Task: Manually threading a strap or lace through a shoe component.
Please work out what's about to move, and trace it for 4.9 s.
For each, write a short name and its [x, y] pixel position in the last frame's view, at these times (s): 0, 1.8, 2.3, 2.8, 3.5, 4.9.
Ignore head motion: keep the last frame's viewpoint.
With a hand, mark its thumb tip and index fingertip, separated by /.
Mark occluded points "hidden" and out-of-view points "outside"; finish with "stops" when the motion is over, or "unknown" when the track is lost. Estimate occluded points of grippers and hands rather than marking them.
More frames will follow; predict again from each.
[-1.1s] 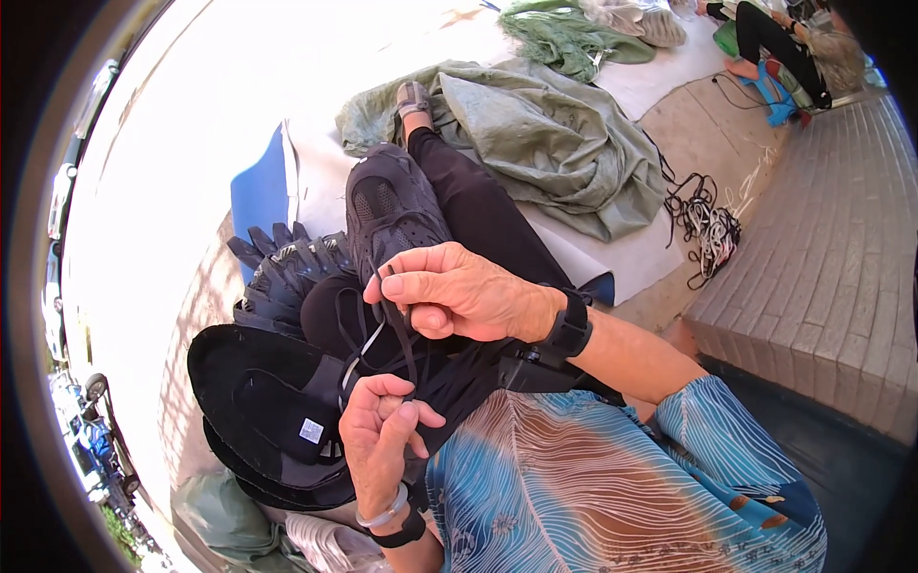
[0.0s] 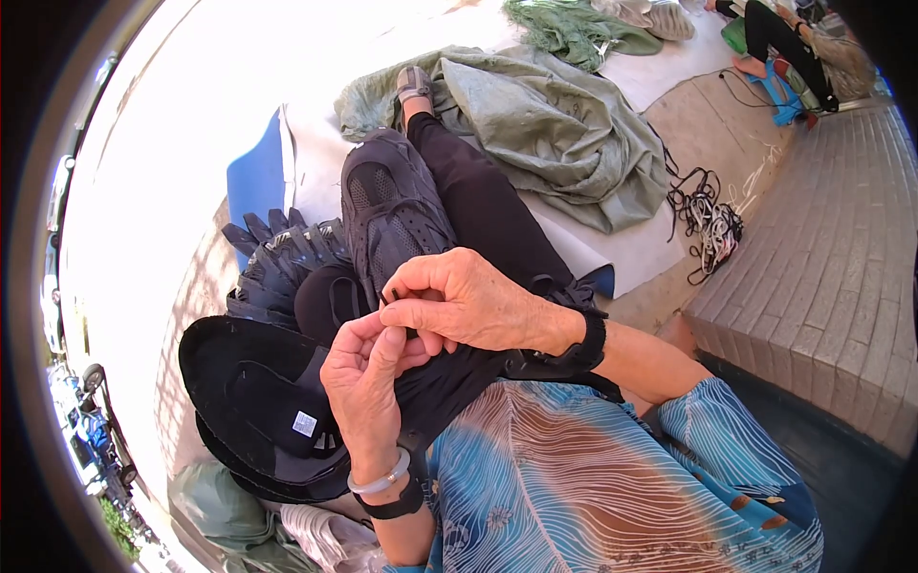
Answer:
flat black shoelace: [384, 308] hidden hidden hidden [447, 256] [379, 229]
right hand: [390, 317]/[395, 316] [501, 370]/[494, 353] [511, 372]/[507, 360] [440, 288]/[432, 281] [474, 269]/[457, 255] [434, 223]/[414, 205]

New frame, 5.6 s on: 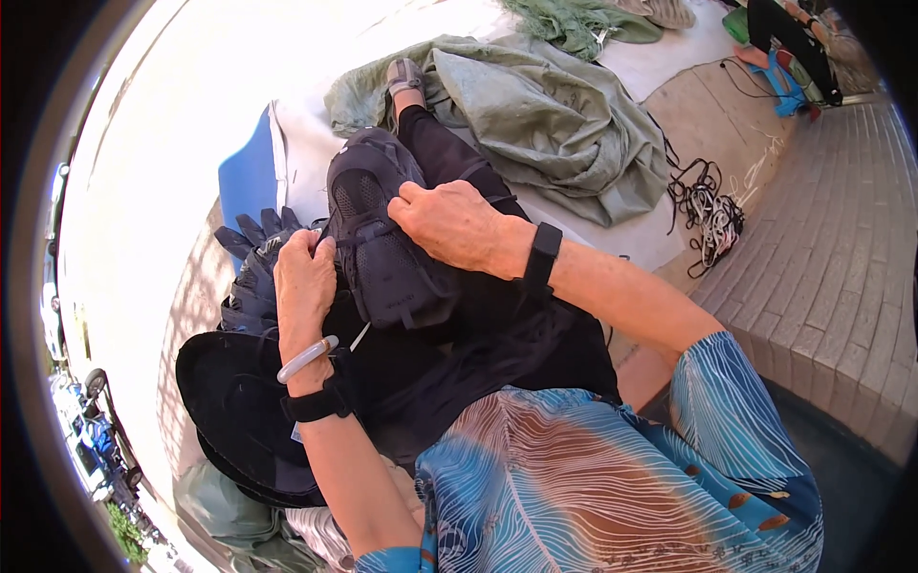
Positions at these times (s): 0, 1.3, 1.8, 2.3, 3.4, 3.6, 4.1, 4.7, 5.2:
flat black shoelace: [366, 229] [387, 217] [387, 218] [372, 217] [369, 220] [366, 223] [367, 224] [339, 225] [351, 221]
left hand: [327, 236]/[319, 245] [331, 254]/[335, 259] [334, 250]/[339, 271] [330, 235]/[342, 255] [333, 232]/[336, 245] [332, 233]/[336, 247] [330, 227]/[334, 239] [332, 232]/[342, 249] [338, 228]/[342, 243]
right hand: [417, 222]/[412, 213] [451, 227]/[452, 223] [470, 229]/[470, 225] [410, 194]/[414, 194] [409, 211]/[411, 207] [407, 215]/[408, 209] [396, 216]/[408, 205] [362, 238]/[360, 225] [368, 218]/[371, 213]

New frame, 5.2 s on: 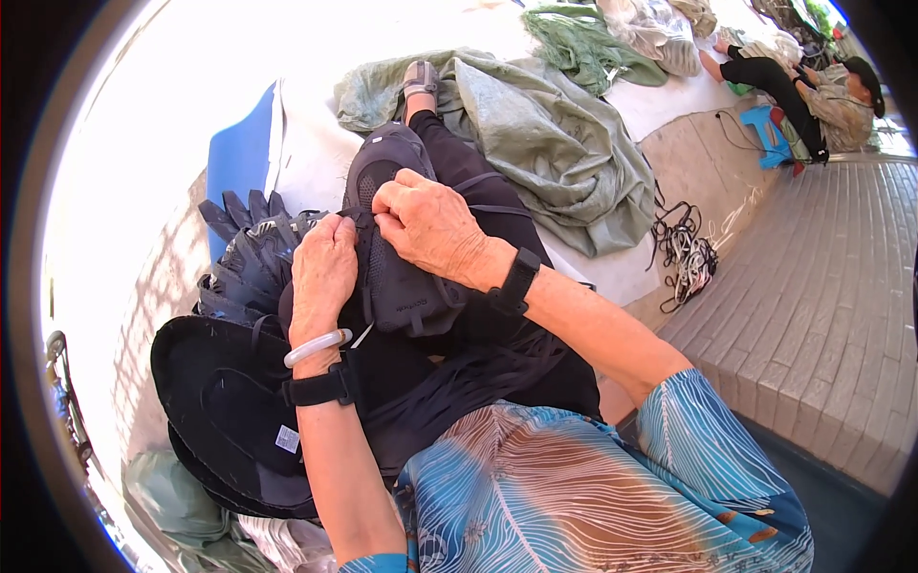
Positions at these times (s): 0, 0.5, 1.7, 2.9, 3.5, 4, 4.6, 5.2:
flat black shoelace: [363, 216] [366, 214] [400, 223] [369, 239] [376, 227] [365, 230] [363, 238] [360, 241]
left hand: [346, 222]/[345, 238] [359, 219]/[351, 226] [394, 241]/[382, 239] [373, 259]/[363, 236] [360, 273]/[348, 222] [359, 250]/[342, 216] [342, 259]/[352, 220] [344, 260]/[361, 231]
right hand: [384, 216]/[388, 212] [382, 218]/[385, 210] [438, 253]/[431, 235] [392, 257]/[393, 251] [395, 251]/[401, 241] [378, 242]/[389, 235] [380, 250]/[389, 240] [377, 252]/[382, 241]

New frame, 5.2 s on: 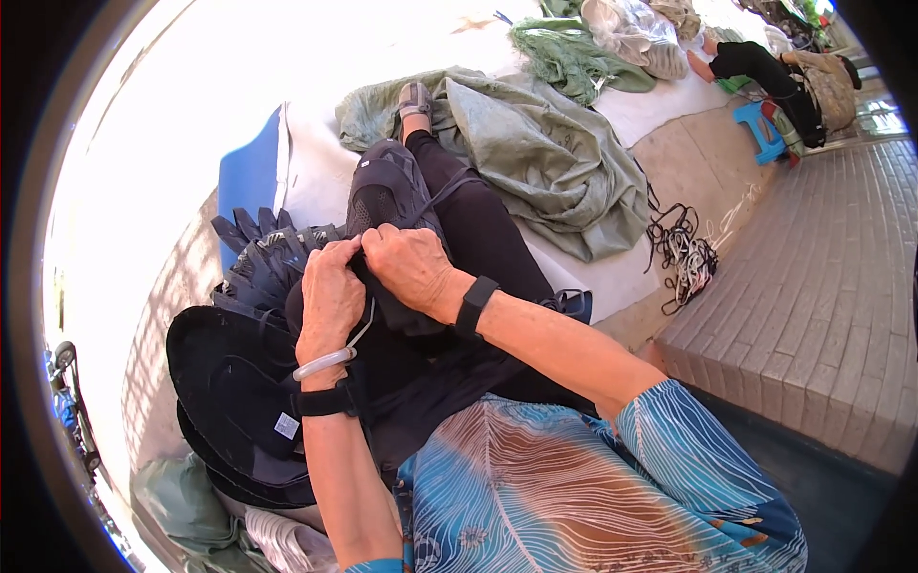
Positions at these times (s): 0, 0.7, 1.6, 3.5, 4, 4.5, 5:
flat black shoelace: [359, 246] [356, 247] [387, 264] [470, 404] [445, 363] [495, 323] [404, 360]
left hand: [345, 263]/[360, 237] [345, 263]/[353, 236] [385, 281]/[396, 293] [389, 314]/[429, 324] [470, 380]/[487, 403] [547, 467]/[544, 451] [398, 303]/[419, 312]
right hand: [375, 256]/[378, 246] [378, 253]/[377, 244] [420, 283]/[432, 282] [535, 537]/[524, 536] [478, 326]/[475, 359] [485, 338]/[482, 360] [437, 412]/[450, 404]

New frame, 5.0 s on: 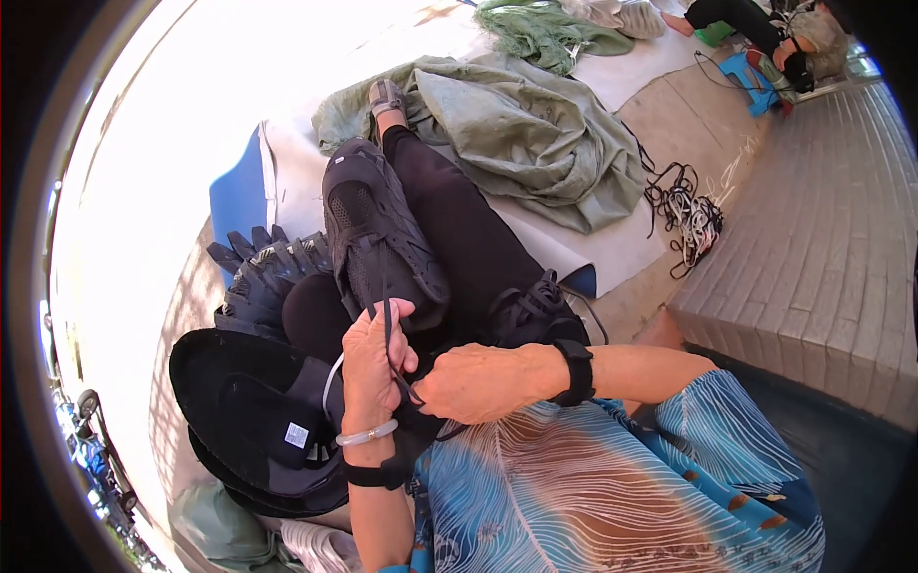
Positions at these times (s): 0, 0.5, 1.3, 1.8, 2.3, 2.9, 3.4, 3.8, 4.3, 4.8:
dark mesh shoe upper: [380, 233] [380, 233] [380, 237] [380, 232] [381, 236] [376, 231] [379, 222] [368, 222] [381, 208] [381, 189]
flat black shoelace: [396, 358] [401, 332] [416, 327] [382, 332] [381, 346] [428, 337] [385, 272] hidden hidden hidden
left hand: [381, 302]/[405, 308] [372, 289]/[404, 288] [425, 331]/[445, 349] [381, 341]/[401, 369] [381, 358]/[398, 383] [455, 352]/[451, 373] [358, 250]/[363, 235] [342, 252]/[342, 244] [346, 246]/[349, 238] unknown
right hand: [435, 407]/[448, 397] [419, 328]/[446, 317] [382, 209]/[392, 201] [392, 239]/[399, 222] [383, 221]/[391, 218] [382, 296]/[396, 316] [392, 299]/[409, 299] [380, 306]/[398, 299] [377, 299]/[389, 297] [381, 289]/[385, 282]

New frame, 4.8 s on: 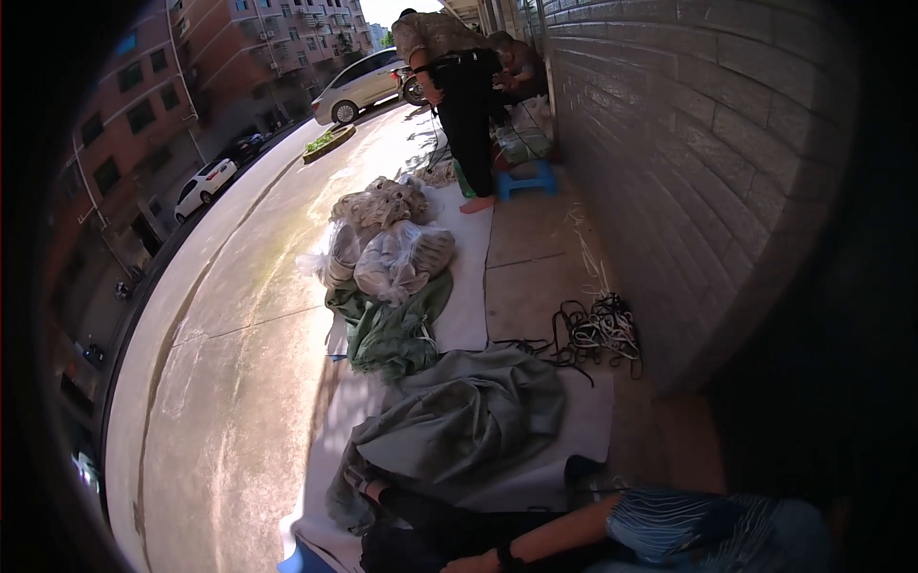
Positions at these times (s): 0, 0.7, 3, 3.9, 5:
dark mesh shoe upper: [399, 553] [403, 559] [406, 570] outside outside
right hand: outside outside outside [546, 564]/[544, 563] [531, 480]/[528, 487]

